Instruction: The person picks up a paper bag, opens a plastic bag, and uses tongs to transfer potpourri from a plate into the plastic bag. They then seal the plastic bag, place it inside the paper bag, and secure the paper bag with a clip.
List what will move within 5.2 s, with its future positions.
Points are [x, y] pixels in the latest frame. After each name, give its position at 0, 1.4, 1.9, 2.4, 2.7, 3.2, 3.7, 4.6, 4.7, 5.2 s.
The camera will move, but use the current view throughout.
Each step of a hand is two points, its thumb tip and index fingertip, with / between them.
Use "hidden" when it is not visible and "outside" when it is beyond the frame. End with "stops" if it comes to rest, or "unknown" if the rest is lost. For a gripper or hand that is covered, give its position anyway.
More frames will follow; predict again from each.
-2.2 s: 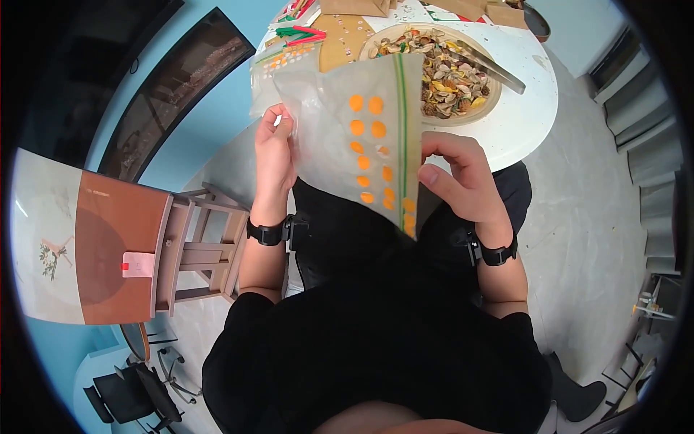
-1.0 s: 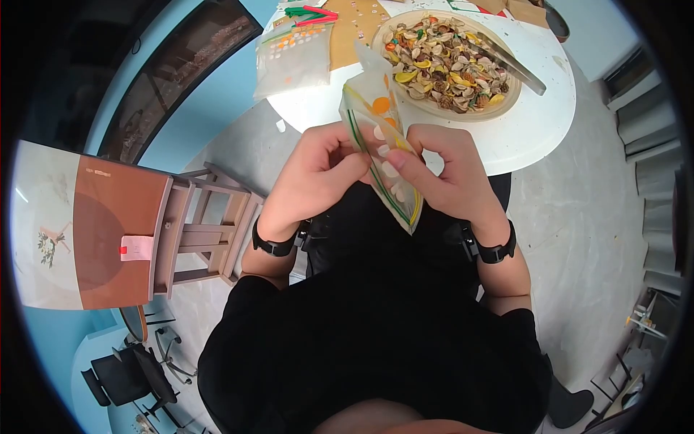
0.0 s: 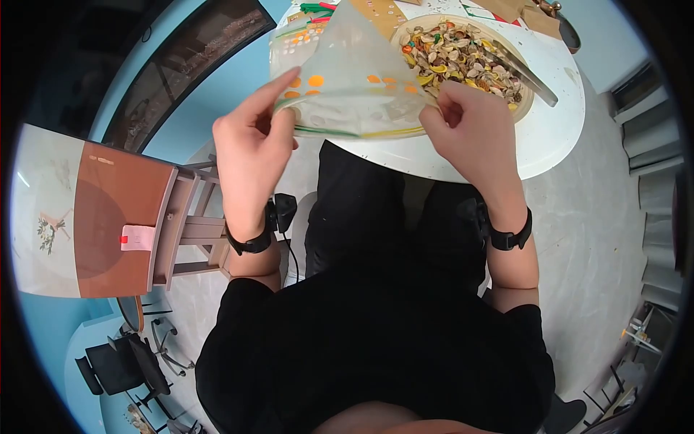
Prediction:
clear zip bag with orange dots: [352, 87] [378, 37] [385, 42] [389, 39] [385, 36] [389, 41] stops
metal tongs: [526, 74] [485, 30] [489, 39] [443, 30] [477, 31] [486, 44] [473, 27] [491, 49] [491, 48] [474, 27]
left hand: [285, 105]/[296, 75] [368, 15]/[363, 32] [375, 17]/[371, 21] [381, 11]/[379, 16] [372, 11]/[372, 17] [379, 15]/[379, 22] stops
right hand: [429, 109]/[448, 120] [500, 45]/[506, 42] [502, 53]/[507, 53] [464, 50]/[467, 39] [499, 53]/[501, 45] [499, 60]/[504, 56] [496, 48]/[497, 42] [506, 64]/[513, 65] [506, 63]/[512, 64] [494, 49]/[499, 45]

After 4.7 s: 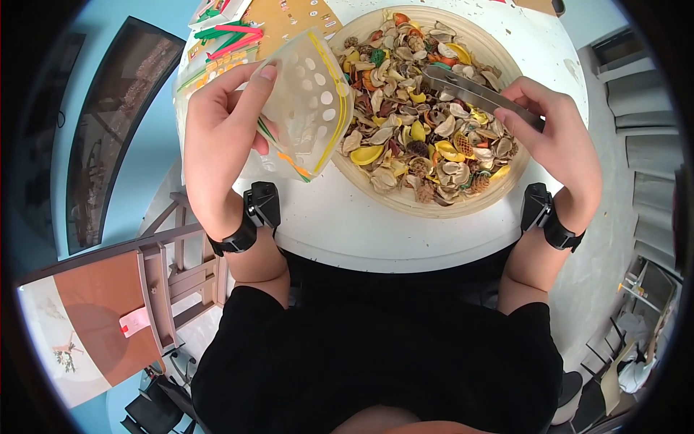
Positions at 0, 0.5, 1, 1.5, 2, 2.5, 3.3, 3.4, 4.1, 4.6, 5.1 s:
clear zip bag with orange dots: [303, 105] [307, 108] [303, 106] [303, 105] [316, 114] [306, 104] [316, 107] [319, 110] [312, 103] [318, 108] [312, 104]
metal tongs: [483, 95] [459, 81] [485, 111] [480, 103] [411, 101] [505, 109] [468, 92] [436, 101] [463, 129] [427, 111] [493, 96]
left hand: [272, 68]/[280, 71] [277, 69]/[284, 71] [272, 68]/[278, 69] [273, 68]/[281, 70] [289, 70]/[297, 72] [271, 66]/[279, 68] [285, 66]/[292, 69] [288, 69]/[296, 71] [277, 66]/[286, 66] [283, 69]/[291, 69] [276, 65]/[284, 65]
right hand: [502, 110]/[510, 106] [490, 113]/[498, 96] [507, 128]/[513, 107] [497, 116]/[507, 106] [448, 127]/[453, 98] [528, 128]/[534, 119] [498, 118]/[511, 112] [469, 128]/[482, 112] [486, 140]/[496, 133] [462, 129]/[471, 110] [511, 109]/[520, 108]

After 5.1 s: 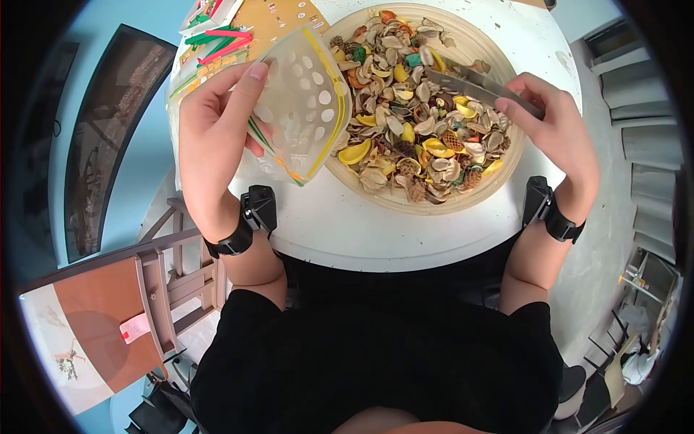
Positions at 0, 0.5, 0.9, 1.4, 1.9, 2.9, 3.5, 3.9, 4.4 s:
metal tongs: [483, 89] [483, 87] [406, 104] [469, 102] [472, 101] [471, 144] [455, 162] [517, 100] [485, 104]
left hand: [259, 66]/[269, 66] [263, 67]/[273, 67] [273, 68]/[282, 70] [241, 64]/[257, 64] [250, 64]/[262, 65] [245, 63]/[260, 63] [237, 63]/[253, 63] [239, 64]/[256, 61] [243, 64]/[259, 62]
right hand: [502, 101]/[511, 100] [503, 99]/[512, 99] [438, 121]/[450, 104] [491, 114]/[504, 111] [493, 111]/[507, 112] [504, 164]/[508, 134] [476, 176]/[473, 143] [536, 113]/[546, 113] [504, 114]/[513, 108]

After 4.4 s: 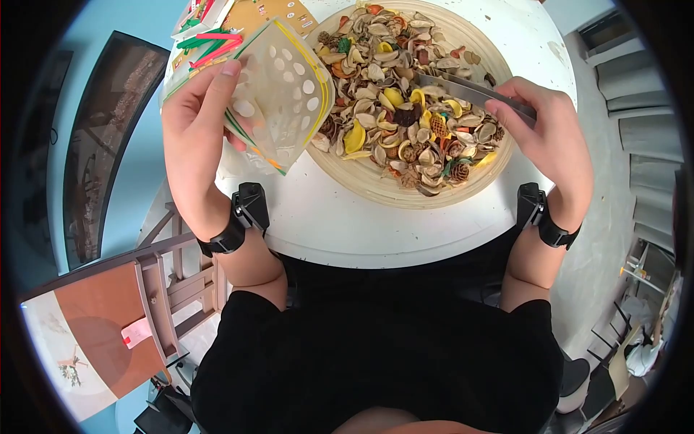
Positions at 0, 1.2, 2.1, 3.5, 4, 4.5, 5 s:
clear zip bag with orange dots: [279, 98] [280, 98] [292, 104] [230, 118] [270, 102] [272, 105] [270, 97]
metal tongs: [475, 94] [457, 69] [398, 87] [473, 102] [473, 90] [419, 72] [472, 84]
left hand: [231, 65]/[247, 62] [233, 66]/[248, 65] [248, 67]/[264, 66] [176, 90]/[206, 92] [221, 71]/[242, 73] [222, 70]/[243, 69] [217, 67]/[236, 62]
right hand: [494, 103]/[504, 97] [476, 79]/[480, 77] [439, 108]/[446, 87] [504, 115]/[511, 123] [500, 104]/[510, 98] [471, 105]/[480, 86] [494, 90]/[509, 99]

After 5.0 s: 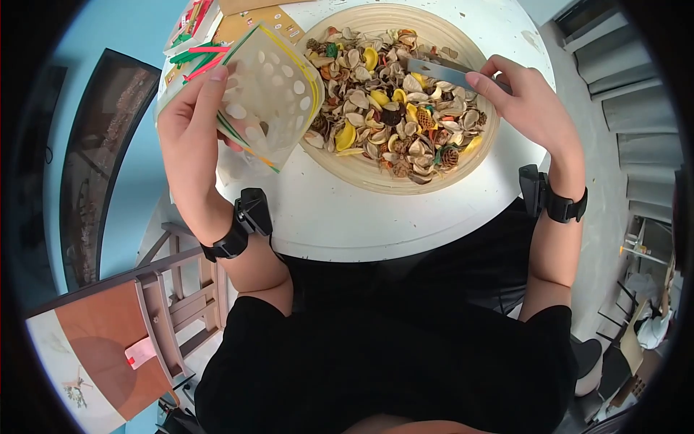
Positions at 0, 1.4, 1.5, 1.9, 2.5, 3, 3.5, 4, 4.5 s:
clear zip bag with orange dots: [268, 98] [284, 99] [284, 99] [288, 104] [283, 100] [283, 99] [289, 104] [283, 102] [291, 106]
metal tongs: [452, 75] [440, 84] [441, 83] [416, 66] [462, 100] [452, 83] [419, 67] [433, 89] [461, 55]
left hand: [219, 70]/[234, 67] [236, 71]/[250, 66] [236, 71]/[250, 66] [247, 73]/[262, 71] [235, 72]/[250, 70] [236, 71]/[251, 69] [244, 70]/[258, 68] [234, 71]/[249, 69] [247, 73]/[259, 72]
right hand: [472, 77]/[488, 85] [456, 95]/[471, 91] [459, 94]/[472, 90] [447, 88]/[460, 75] [478, 113]/[494, 101] [473, 91]/[487, 87] [462, 93]/[471, 79] [457, 101]/[472, 95] [483, 73]/[494, 70]

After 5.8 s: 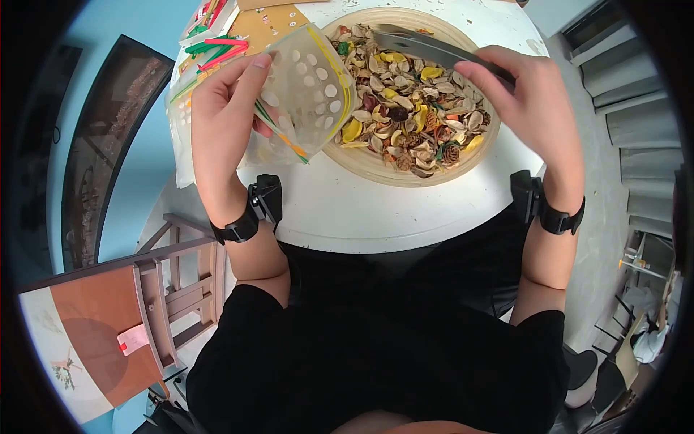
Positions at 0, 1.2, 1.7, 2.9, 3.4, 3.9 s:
metal tongs: [439, 52] [453, 48] [495, 106] [417, 91] [468, 66] [451, 73]
right hand: [460, 68]/[471, 65] [476, 62]/[483, 61] [510, 117]/[514, 102] [454, 109]/[458, 85] [486, 76]/[499, 79] [466, 84]/[473, 78]

